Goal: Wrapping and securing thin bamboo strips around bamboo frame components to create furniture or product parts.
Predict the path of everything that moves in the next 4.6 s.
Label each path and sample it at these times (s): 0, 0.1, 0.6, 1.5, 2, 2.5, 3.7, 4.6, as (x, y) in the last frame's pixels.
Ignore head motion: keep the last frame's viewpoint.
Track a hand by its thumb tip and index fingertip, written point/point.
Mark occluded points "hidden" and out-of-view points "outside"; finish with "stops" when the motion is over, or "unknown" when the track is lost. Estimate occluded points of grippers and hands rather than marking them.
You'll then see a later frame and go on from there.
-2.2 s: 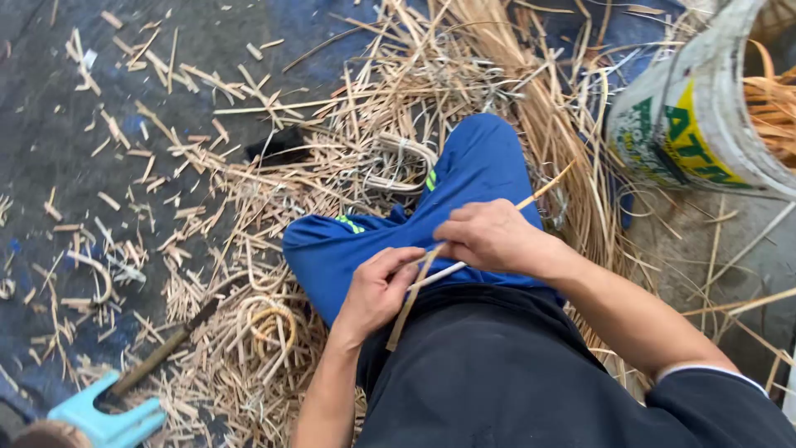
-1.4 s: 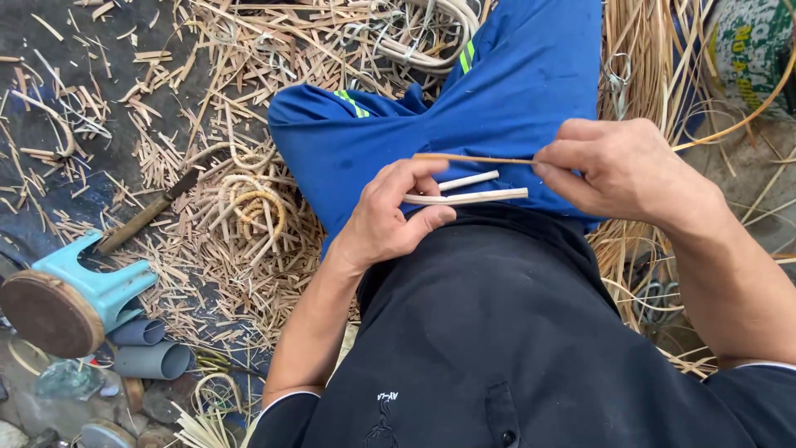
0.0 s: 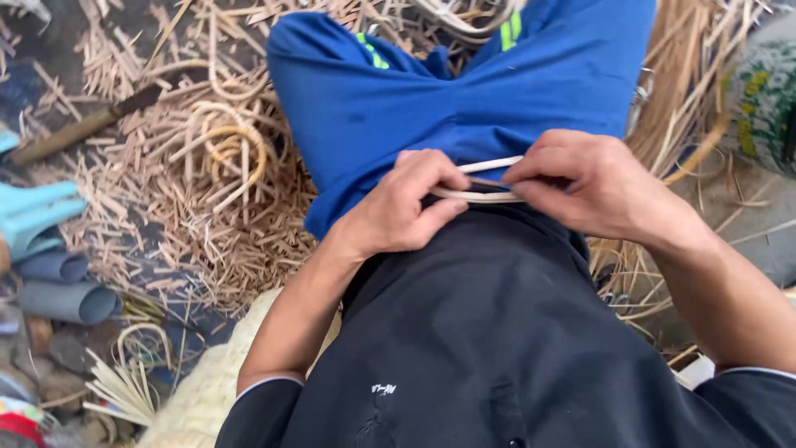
U-shaped pale bamboo frame piece: (463, 195) (456, 201) (474, 202) (453, 186) (491, 151) (494, 143) (524, 164) (485, 131)
long thin tan bamboo strip: (504, 185) (491, 195) (495, 194) (575, 147) (539, 133) (496, 181) (560, 126) (603, 55)
left hand: (458, 208)/(456, 189) (458, 212)/(459, 172) (469, 214)/(467, 192) (443, 195)/(437, 181) (486, 162)/(481, 146) (487, 153)/(483, 139) (504, 173)/(519, 165) (473, 131)/(474, 130)
right hand: (522, 181)/(514, 170) (514, 198)/(499, 187) (516, 200)/(495, 191) (585, 157)/(576, 146) (556, 165)/(559, 146) (508, 206)/(496, 203) (495, 145)/(522, 154) (490, 169)/(488, 158)

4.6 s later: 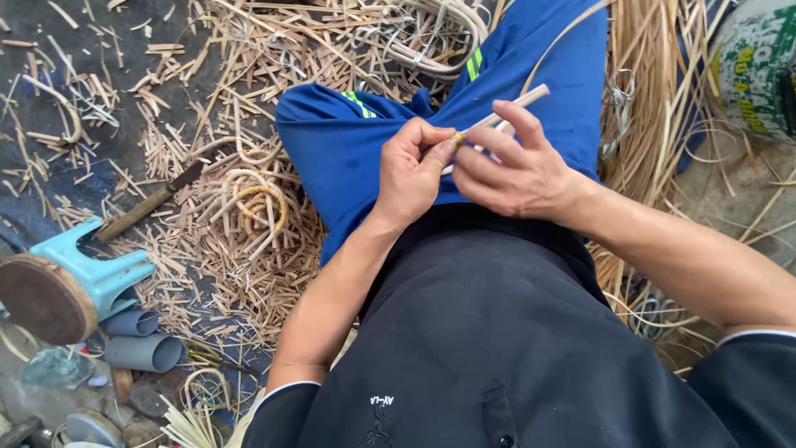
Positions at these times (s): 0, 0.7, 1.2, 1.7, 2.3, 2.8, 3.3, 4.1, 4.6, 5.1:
U-shaped pale bamboo frame piece: (463, 138) (482, 162) (466, 149) (473, 147) (495, 175) (485, 152) (480, 151) (494, 168) (499, 158) (510, 175)
long thin tan bamboo strip: (550, 50) (510, 149) (575, 120) (600, 74) (541, 142) (605, 103) (504, 236) (539, 134) (585, 62) (502, 80)
left hand: (452, 141)/(452, 139) (477, 169)/(477, 141) (452, 156)/(457, 147) (463, 160)/(469, 154) (483, 180)/(488, 164) (467, 158)/(472, 148) (468, 160)/(472, 152) (483, 172)/(486, 153) (480, 169)/(486, 155) (490, 181)/(496, 171)
right hand: (467, 172)/(461, 162) (479, 137)/(482, 143) (618, 98)/(613, 102) (486, 183)/(472, 170) (488, 152)/(490, 151) (671, 55)/(708, 49) (502, 216)/(489, 199) (483, 139)/(486, 142) (632, 63)/(644, 56) (488, 151)/(488, 161)

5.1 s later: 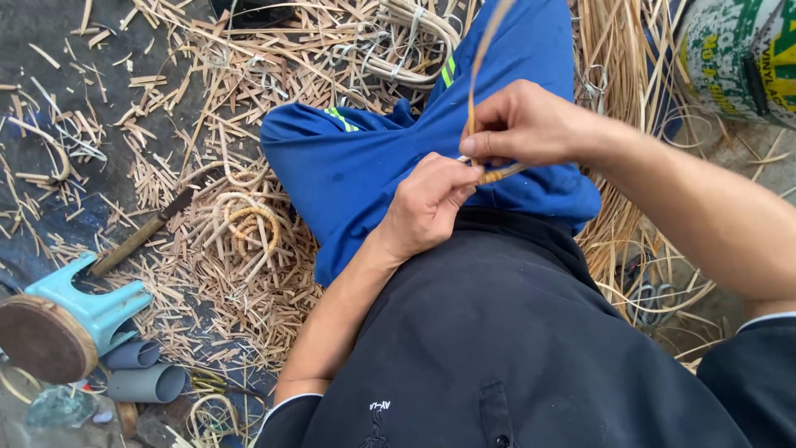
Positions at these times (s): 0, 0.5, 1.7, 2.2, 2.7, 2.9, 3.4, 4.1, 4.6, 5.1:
U-shaped pale bamboo frame piece: (489, 177) (466, 154) (474, 148) (481, 148) (493, 157) (487, 155) (487, 152) (500, 169) (477, 150) (480, 151)
long thin tan bamboo strip: (473, 87) (574, 257) (526, 20) (510, 239) (581, 218) (545, 236) (483, 176) (547, 136) (579, 178) (590, 78)
left hand: (471, 184)/(475, 174) (450, 165)/(459, 148) (459, 155)/(464, 149) (465, 159)/(467, 155) (478, 170)/(479, 167) (472, 166)/(472, 165) (472, 164)/(468, 162) (481, 170)/(486, 155) (459, 157)/(464, 148) (469, 155)/(477, 149)
right hand: (467, 156)/(469, 166) (472, 217)/(471, 200) (586, 63)/(586, 73) (528, 253)/(502, 245) (602, 205)/(617, 211) (574, 198)/(579, 191) (505, 199)/(484, 184) (477, 140)/(486, 151) (599, 146)/(609, 160) (472, 193)/(473, 180)

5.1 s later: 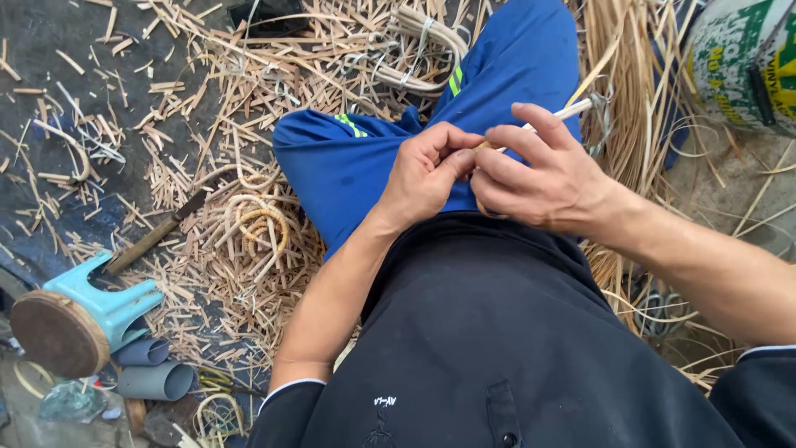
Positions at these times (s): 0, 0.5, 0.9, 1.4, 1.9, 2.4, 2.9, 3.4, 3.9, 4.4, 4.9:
U-shaped pale bamboo frame piece: (484, 147) (500, 152) (507, 170) (492, 152) (495, 152) (495, 147) (508, 168) (483, 138) (497, 147) (513, 162) (497, 138)
long thin tan bamboo strip: (595, 72) (518, 216) (563, 133) (600, 127) (550, 144) (508, 226) (542, 126) (600, 160) (517, 223) (548, 142) (562, 100)
left hand: (474, 151)/(481, 146) (484, 164)/(497, 156) (489, 173)/(488, 154) (473, 157)/(480, 149) (472, 159)/(480, 150) (485, 155)/(492, 149) (490, 172)/(488, 159) (460, 149)/(467, 141) (487, 152)/(494, 146) (495, 165)/(487, 158) (473, 143)/(478, 130)
right hand: (475, 188)/(476, 175) (503, 171)/(494, 164) (490, 141)/(492, 145) (612, 116)/(615, 146) (603, 121)/(602, 114) (500, 187)/(487, 177) (492, 141)/(497, 145) (625, 101)/(631, 136) (505, 181)/(493, 170) (502, 135)/(506, 128) (573, 80)/(566, 115)

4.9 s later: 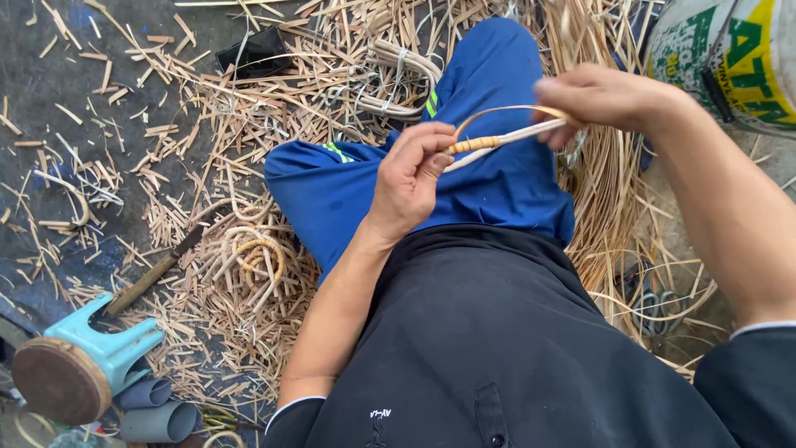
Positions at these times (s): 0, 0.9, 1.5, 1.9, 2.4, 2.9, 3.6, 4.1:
U-shaped pale bamboo frame piece: (469, 146) (488, 170) (478, 147) (486, 138) (490, 140) (482, 139) (501, 164) (479, 140)
long thin tan bamboo strip: (529, 107) (500, 159) (548, 122) (585, 103) (490, 179) (495, 206) (512, 140) (578, 129)
left hand: (447, 152)/(450, 140) (477, 180)/(472, 171) (456, 159)/(464, 147) (458, 153)/(467, 138) (470, 153)/(481, 141) (462, 150)/(471, 138) (485, 171)/(489, 152) (455, 152)/(461, 140)
right hand: (539, 88)/(538, 121) (481, 153)/(484, 143) (578, 112)/(569, 129) (605, 106)/(607, 104) (511, 162)/(496, 149) (486, 184)/(475, 179) (483, 136)/(491, 149) (597, 144)/(585, 133)

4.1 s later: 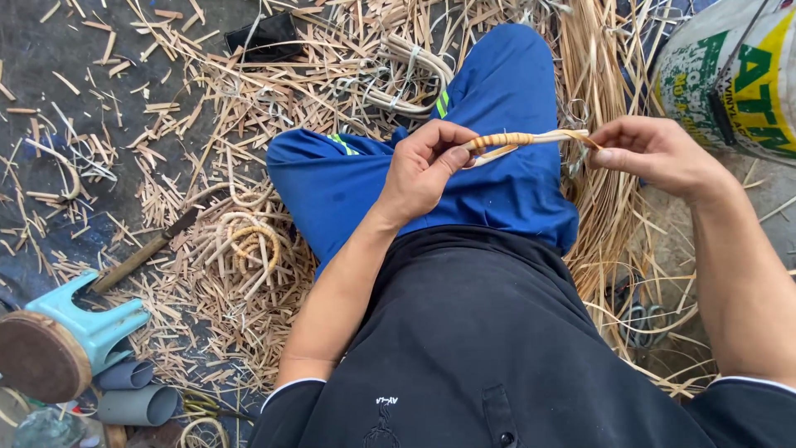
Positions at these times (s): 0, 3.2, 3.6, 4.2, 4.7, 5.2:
U-shaped pale bamboo frame piece: (490, 141) (129, 147) (397, 119) (422, 139) (444, 166) (423, 156)
long thin tan bamboo strip: (585, 139) (468, 248) (499, 189) (484, 225) (489, 154) (491, 133)
left hand: (465, 150)/(472, 139) (135, 178)/(122, 174) (377, 132)/(377, 123) (409, 154)/(410, 146) (428, 177)/(426, 167) (401, 159)/(407, 147)

